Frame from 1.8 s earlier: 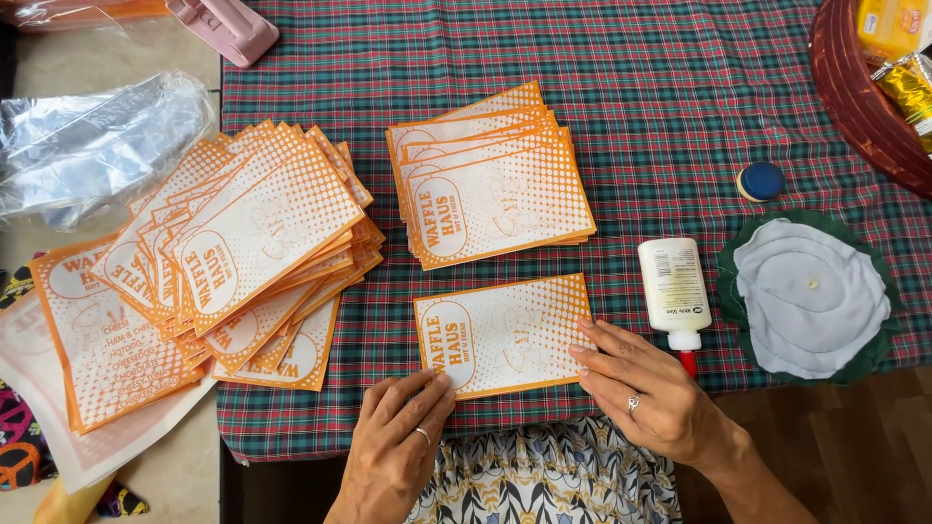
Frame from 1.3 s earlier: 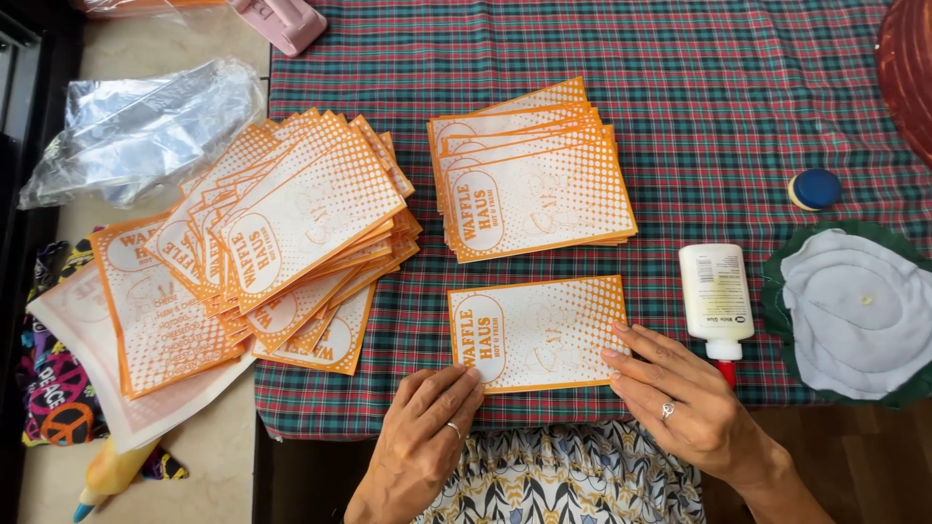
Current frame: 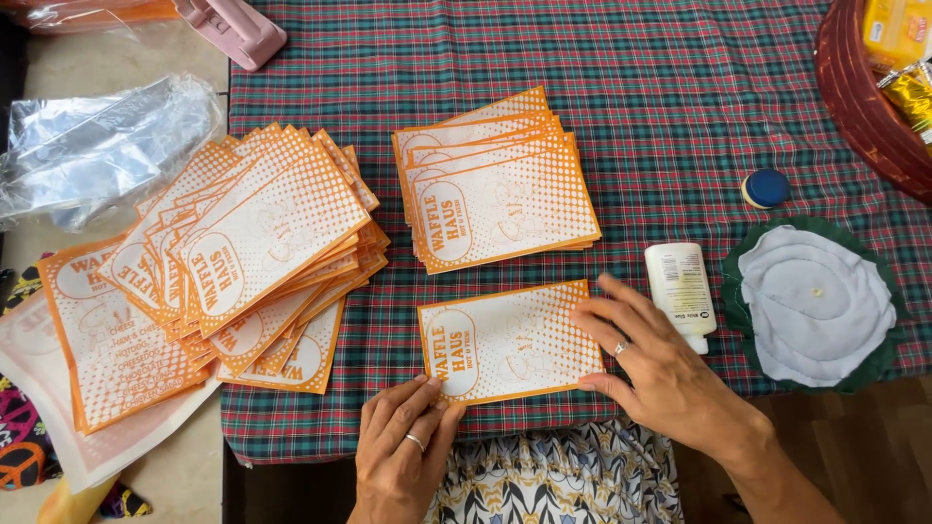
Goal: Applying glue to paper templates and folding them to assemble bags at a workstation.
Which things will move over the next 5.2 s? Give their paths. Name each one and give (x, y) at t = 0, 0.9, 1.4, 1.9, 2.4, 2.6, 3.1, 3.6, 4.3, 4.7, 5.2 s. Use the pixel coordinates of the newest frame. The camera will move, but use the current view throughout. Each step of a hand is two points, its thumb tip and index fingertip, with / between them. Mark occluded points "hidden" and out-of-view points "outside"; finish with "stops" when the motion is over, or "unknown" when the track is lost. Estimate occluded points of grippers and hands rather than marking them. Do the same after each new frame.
white glue bottle with red tip: (680, 294) (680, 294) (680, 294) (680, 294) (680, 294) (680, 294) (700, 281) (769, 288) (703, 299) stops
orange and white paper bag: (511, 344) (524, 338) (516, 341) (517, 345) (370, 338) (238, 224) (271, 244) stops
orange and white paper bag: (505, 205) (505, 205) (505, 205) (505, 205) (511, 205) (519, 234) (540, 326) (547, 331) (550, 326) (552, 325) (523, 330)
left hand: (465, 409)/(445, 409) (467, 346)/(451, 300) (476, 407)/(421, 297) (582, 482)/(565, 335) (365, 357)/(387, 310) (263, 279)/(280, 206) (535, 363)/(534, 324) (524, 306)/(514, 306) (548, 390)/(540, 355) (556, 339)/(534, 329) (595, 369)/(617, 362)
right hand: (580, 385)/(571, 315) (587, 384)/(578, 288) (583, 387)/(574, 284) (607, 435)/(576, 286) (554, 263)/(541, 215) (586, 270)/(560, 248) (687, 323)/(718, 289) (754, 324)/(773, 263) (723, 295)/(745, 247) (642, 382)/(620, 361) (617, 364)/(604, 350)

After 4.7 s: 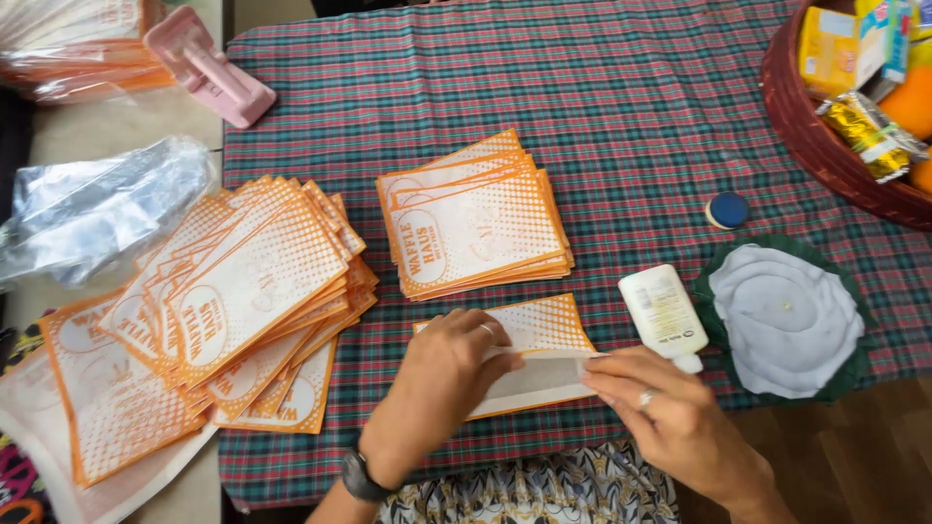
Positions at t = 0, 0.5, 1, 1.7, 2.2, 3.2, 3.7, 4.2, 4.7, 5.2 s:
orange and white paper bag: (513, 346) (493, 351) (491, 354) (499, 348) (505, 345) (493, 383) stops
left hand: (523, 360)/(503, 351) (558, 387)/(577, 378) (568, 430)/(567, 388) (523, 349)/(536, 329) (495, 393)/(502, 355) (445, 453)/(416, 449) (436, 457)/(420, 443) (431, 455)/(416, 458) (433, 454)/(414, 457) (432, 454)/(411, 451)
right hand: (604, 396)/(582, 377) (588, 381)/(574, 368) (570, 384)/(548, 354) (584, 401)/(586, 396) (532, 417)/(516, 382) (502, 441)/(489, 414) (504, 453)/(488, 420) (503, 450)/(501, 433) stops

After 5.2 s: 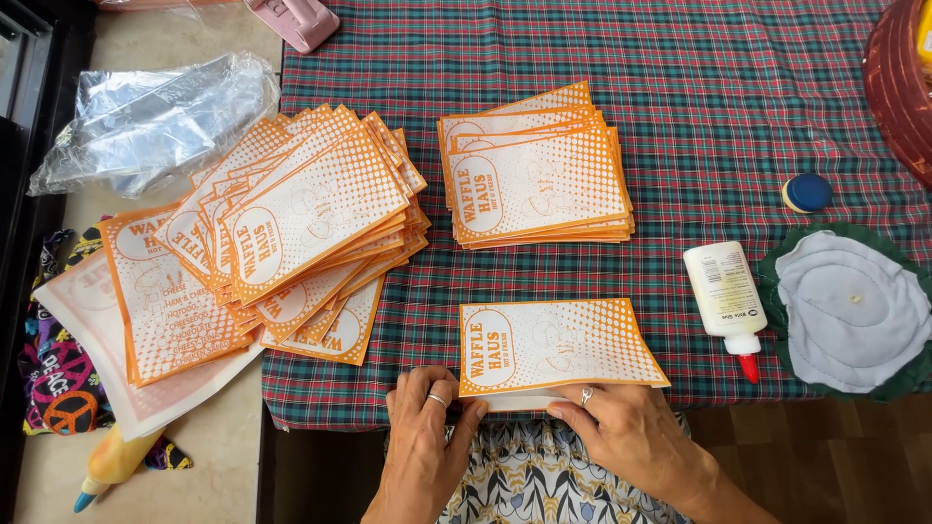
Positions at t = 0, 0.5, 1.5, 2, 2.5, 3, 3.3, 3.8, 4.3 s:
white glue bottle with red tip: (725, 297) (725, 297) (725, 297) (725, 297) (725, 297) (725, 297) (725, 297) (722, 300) (752, 306)
orange and white paper bag: (556, 348) (557, 353) (555, 352) (555, 349) (555, 351) (554, 351) (551, 349) (555, 331) (523, 319)
left hand: (481, 405)/(461, 399) (480, 412)/(515, 399) (482, 407)/(500, 388) (510, 399)/(493, 378) (476, 405)/(477, 382) (436, 423)/(492, 388) (460, 406)/(481, 388) (569, 362)/(567, 320) (581, 332)/(583, 280)
right hand: (551, 410)/(557, 390) (585, 421)/(547, 401) (566, 487)/(551, 434) (574, 441)/(549, 412) (593, 430)/(550, 412) (647, 434)/(607, 405) (655, 426)/(639, 397) (726, 316)/(758, 264) (752, 317)/(801, 259)

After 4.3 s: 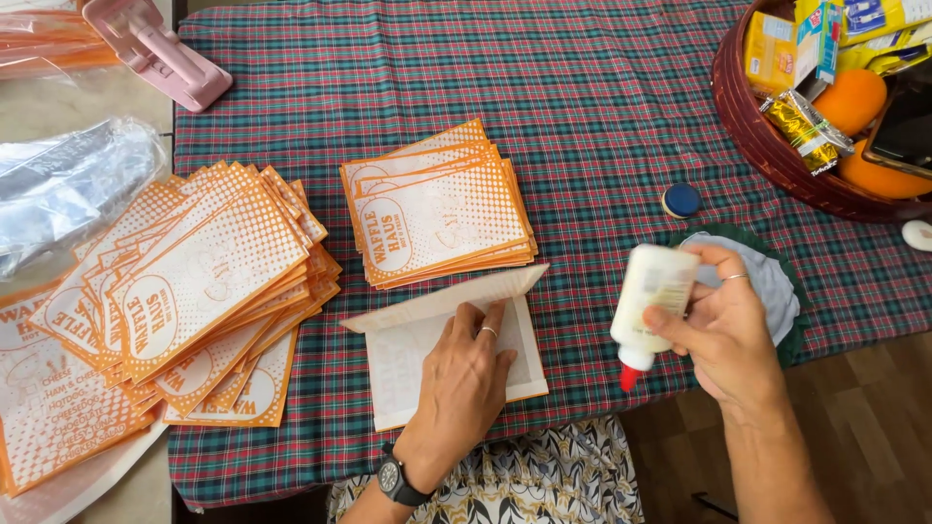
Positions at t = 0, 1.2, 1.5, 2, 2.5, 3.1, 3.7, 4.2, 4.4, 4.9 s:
white glue bottle with red tip: (652, 304) (603, 329) (588, 295) (648, 370) (578, 384) (459, 415) (615, 307) stops
orange and white paper bag: (451, 345) (455, 344) (454, 348) (455, 346) (456, 335) (453, 324) (457, 357) stops
left hand: (507, 350)/(501, 300) (526, 412)/(502, 301) (524, 416)/(500, 297) (528, 401)/(501, 299) (487, 373)/(504, 308) (478, 321)/(481, 351) (446, 434)/(449, 426) (402, 427)/(426, 401) (403, 423)/(424, 399) (410, 425)/(416, 401)
right hand: (651, 315)/(683, 257) (604, 346)/(624, 317) (590, 311)/(610, 284) (662, 388)/(680, 357) (587, 404)/(603, 374) (479, 434)/(485, 387) (628, 292)/(650, 249) (529, 404)/(519, 390) (528, 404)/(519, 389) (534, 394)/(516, 320)

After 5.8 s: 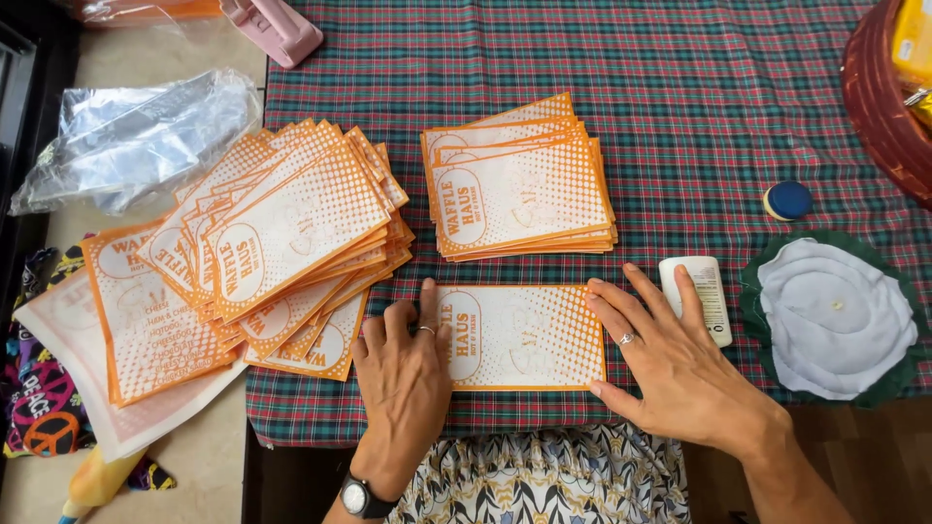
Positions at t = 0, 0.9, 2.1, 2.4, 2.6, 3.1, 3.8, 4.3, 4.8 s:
white glue bottle with red tip: (699, 301) (699, 301) (755, 327) (703, 335) (705, 331) (698, 336) (710, 371) (715, 375) (554, 408)
orange and white paper bag: (517, 336) (223, 230) (285, 230) stops
orange and white paper bag: (521, 195) (526, 347) (548, 339) (541, 339) (536, 336) (527, 344) (530, 342) (527, 337) (529, 327)
left hand: (445, 332)/(428, 284) (210, 282)/(239, 220) (514, 333)/(511, 331) (541, 379)/(555, 354) (528, 367)/(558, 350) (586, 378)/(557, 304) (594, 426)/(570, 290) (576, 381)/(556, 318) (543, 330)/(563, 298)
right hand: (591, 385)/(582, 293) (579, 396)/(562, 364) (754, 349)/(784, 309) (690, 354)/(721, 325) (687, 351)/(721, 327) (681, 358)/(711, 329) (700, 391)/(732, 359) (707, 395)/(739, 371) (559, 427)/(577, 386)

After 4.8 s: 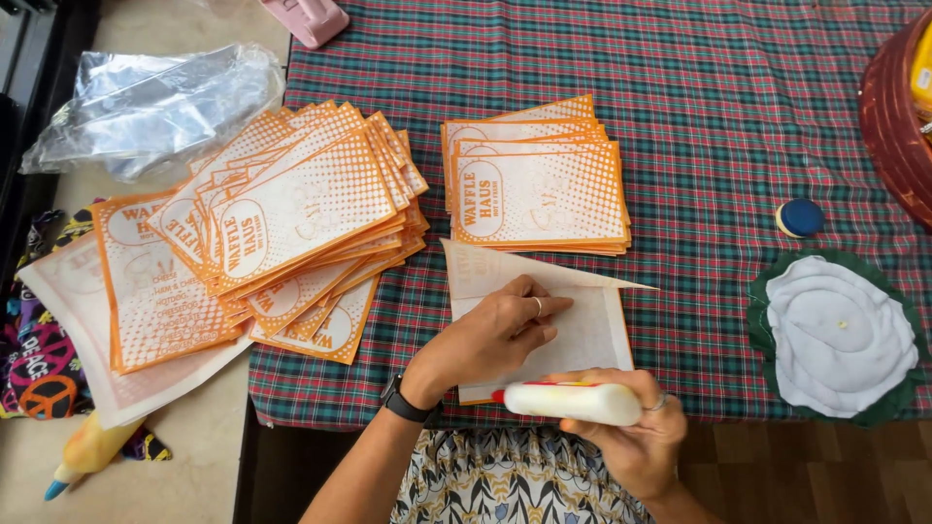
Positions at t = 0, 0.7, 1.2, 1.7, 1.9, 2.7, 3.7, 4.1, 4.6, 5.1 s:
white glue bottle with red tip: (571, 402) (719, 327) (730, 308) stops
orange and white paper bag: (540, 323) (524, 337) (523, 341) (527, 337) (529, 337) (527, 339) (521, 391) (326, 185) (329, 192) (329, 192)
orange and white paper bag: (539, 196) (539, 196) (539, 196) (539, 196) (539, 196) (539, 196) (543, 210) (531, 337) stops
left hand: (550, 328)/(572, 298) (530, 394)/(524, 388) (470, 392)/(455, 401) (455, 384)/(476, 367) (456, 382)/(475, 368) (540, 356)/(557, 328) (524, 411)/(545, 378) (329, 226)/(334, 185) (548, 395)/(542, 340) (569, 380)/(594, 341)
right hand: (562, 425)/(582, 386) (721, 317)/(726, 300) (583, 414)/(581, 390) (584, 413)/(579, 391) (586, 411)/(580, 389) (593, 402)/(601, 306) (624, 253)/(575, 221) (581, 395)/(566, 353) (647, 360)/(620, 338) (664, 325)/(637, 309)

